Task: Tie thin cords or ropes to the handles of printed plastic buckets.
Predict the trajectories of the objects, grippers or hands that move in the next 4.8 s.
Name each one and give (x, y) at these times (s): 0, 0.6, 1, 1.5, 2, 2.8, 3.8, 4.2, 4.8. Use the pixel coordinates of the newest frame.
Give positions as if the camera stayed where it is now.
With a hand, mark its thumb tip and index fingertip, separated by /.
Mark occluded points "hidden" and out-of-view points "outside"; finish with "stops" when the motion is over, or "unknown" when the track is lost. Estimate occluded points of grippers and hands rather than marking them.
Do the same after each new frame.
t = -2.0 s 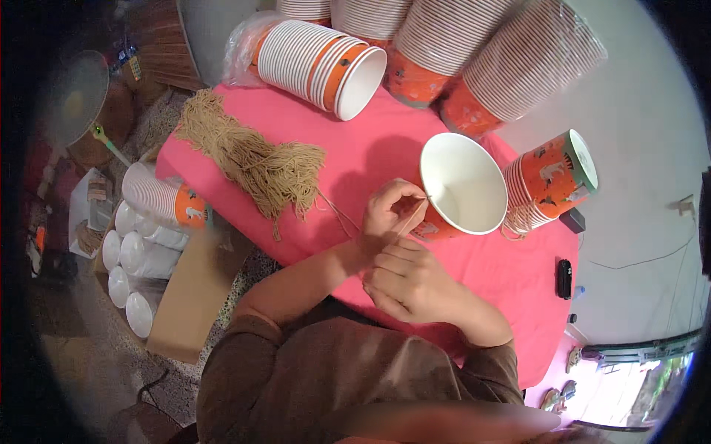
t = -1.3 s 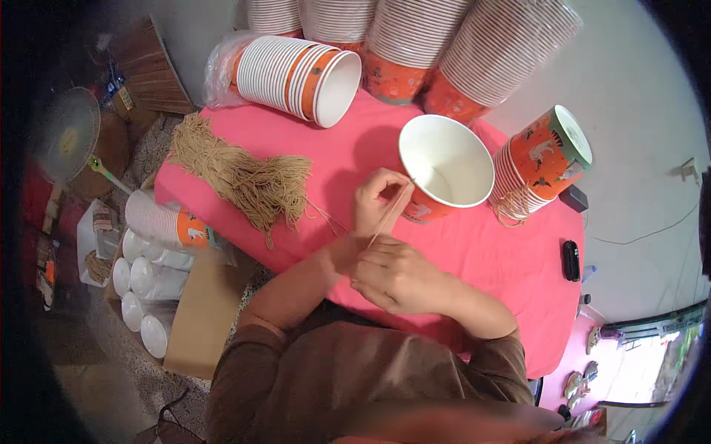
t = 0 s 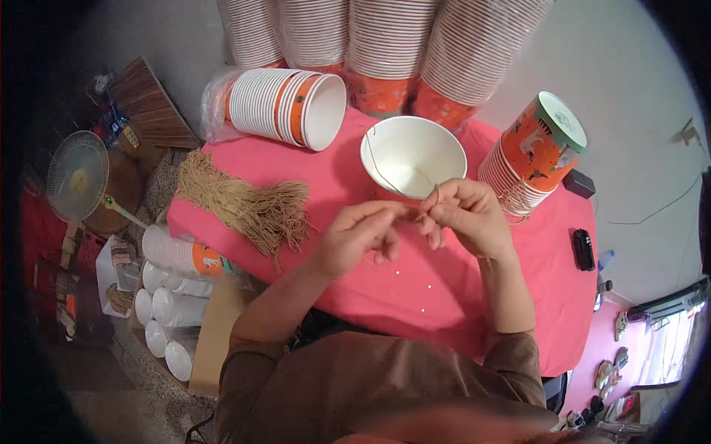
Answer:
thin tan cord: (398, 191) (410, 190) (384, 186) (379, 166) (399, 173) (398, 156) (403, 159) (409, 156) (417, 159)
left hand: (386, 211)/(410, 211) (396, 226)/(401, 232) (406, 224)/(400, 219) (404, 217)/(401, 197) (362, 187)/(365, 178) (384, 203)/(394, 193) (375, 217)/(381, 208) (377, 232)/(388, 220) (379, 236)/(389, 221)
right hand: (436, 207)/(426, 205) (440, 184)/(434, 182) (414, 236)/(402, 196) (427, 197)/(429, 192) (419, 200)/(423, 196) (428, 179)/(429, 176) (425, 203)/(424, 196) (421, 224)/(428, 217) (421, 228)/(427, 219)

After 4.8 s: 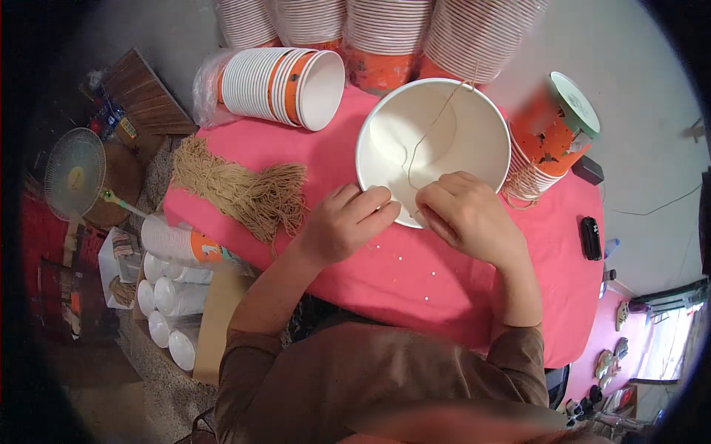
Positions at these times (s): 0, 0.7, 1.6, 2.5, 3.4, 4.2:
orange printed bucket with white interior: (431, 151) (440, 149) (408, 155) (367, 169) stops
thin tan cord: (422, 139) (451, 142) (413, 189) (341, 163) (339, 158) (336, 163)
left hand: (382, 222)/(391, 206) (388, 196)/(402, 177) (339, 156)/(340, 153) (330, 164)/(341, 164) (330, 170)/(336, 167) (328, 164)/(334, 164)
right hand: (426, 213)/(433, 204) (428, 218)/(420, 204) (438, 183)/(437, 172) (343, 145)/(339, 135) (348, 146)/(350, 141) (331, 151)/(336, 143)

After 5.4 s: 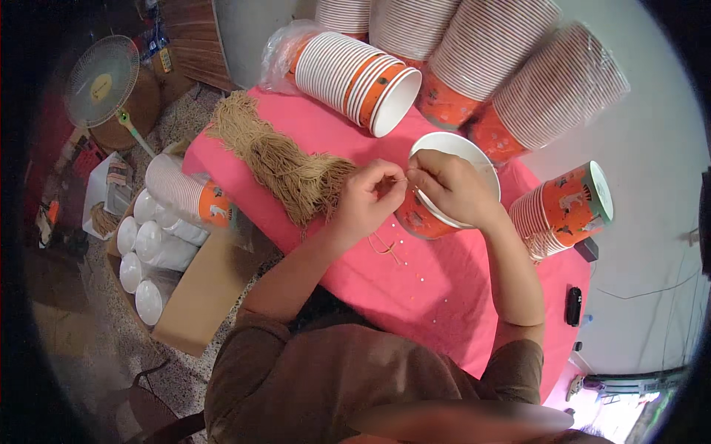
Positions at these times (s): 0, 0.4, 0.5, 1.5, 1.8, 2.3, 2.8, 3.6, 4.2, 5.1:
orange printed bucket with white interior: (441, 195) (441, 195) (441, 195) (441, 195) (441, 195) (441, 195) (441, 195) (437, 210) (454, 180) (480, 185)
thin tan cord: (412, 182) (410, 180) (428, 172) (416, 179) (419, 174) (426, 172) (429, 178) (425, 165) (465, 137) (486, 214)
left hand: (399, 185)/(400, 181) (401, 182)/(398, 178) (397, 177)/(397, 176) (405, 179)/(408, 180) (406, 179)/(410, 175) (410, 184)/(411, 184) (418, 183)/(419, 175) (396, 180)/(398, 178) (412, 191)/(413, 178) (444, 194)/(452, 192)
right hand: (413, 175)/(417, 173) (412, 177)/(416, 184) (412, 175)/(420, 168) (422, 177)/(423, 172) (429, 173)/(430, 169) (439, 164)/(442, 158) (432, 169)/(438, 160) (447, 171)/(448, 161) (492, 143)/(494, 137) (515, 235)/(520, 224)

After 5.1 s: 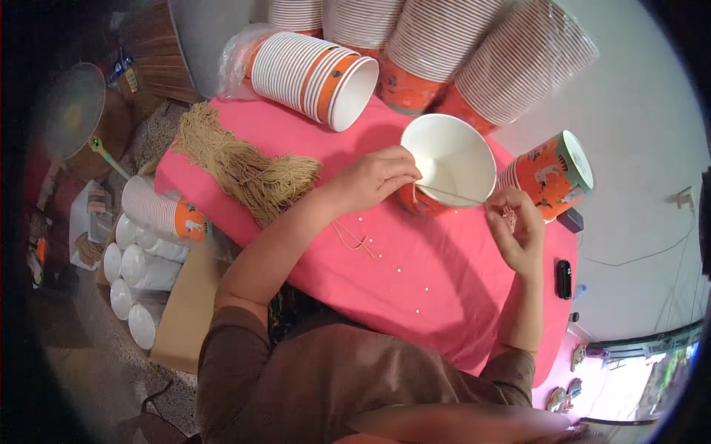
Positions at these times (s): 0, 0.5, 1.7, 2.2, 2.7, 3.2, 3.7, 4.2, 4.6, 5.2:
orange printed bucket with white interior: (446, 166) (437, 174) (580, 151) (563, 170) stops
thin tan cord: (455, 195) (439, 201) (578, 181) (564, 197) (559, 200) (556, 201) (557, 200) (557, 199) (528, 219) (530, 216)
left hand: (410, 180)/(418, 177) (407, 168)/(413, 168) (383, 183)/(389, 181) (383, 185)/(389, 183) (383, 186)/(388, 184) (382, 186)/(388, 184) (379, 185)/(384, 183) (383, 187)/(389, 185) stops
right hand: (489, 215)/(493, 202) (462, 239)/(462, 218) (626, 146)/(618, 148) (605, 171)/(595, 172) (600, 176)/(591, 172) (597, 177)/(587, 175) (598, 185)/(585, 188) (544, 216)/(543, 197) (524, 229)/(524, 228) (523, 225)/(529, 218)

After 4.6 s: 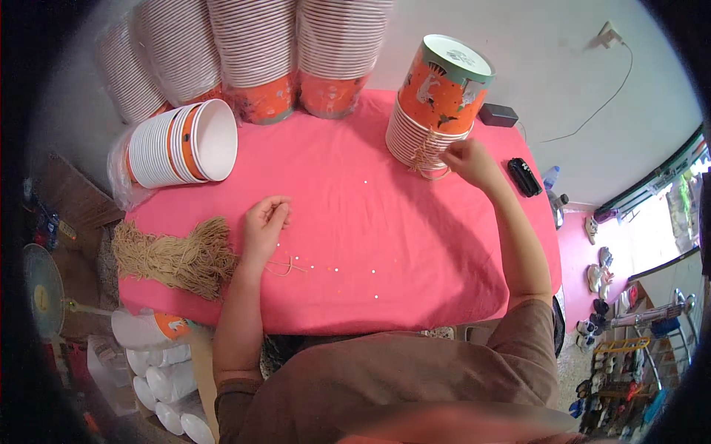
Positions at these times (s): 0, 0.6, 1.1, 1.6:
right hand: (445, 158)/(446, 156) (441, 155)/(445, 145) (449, 140)/(454, 136) (457, 155)/(464, 157)

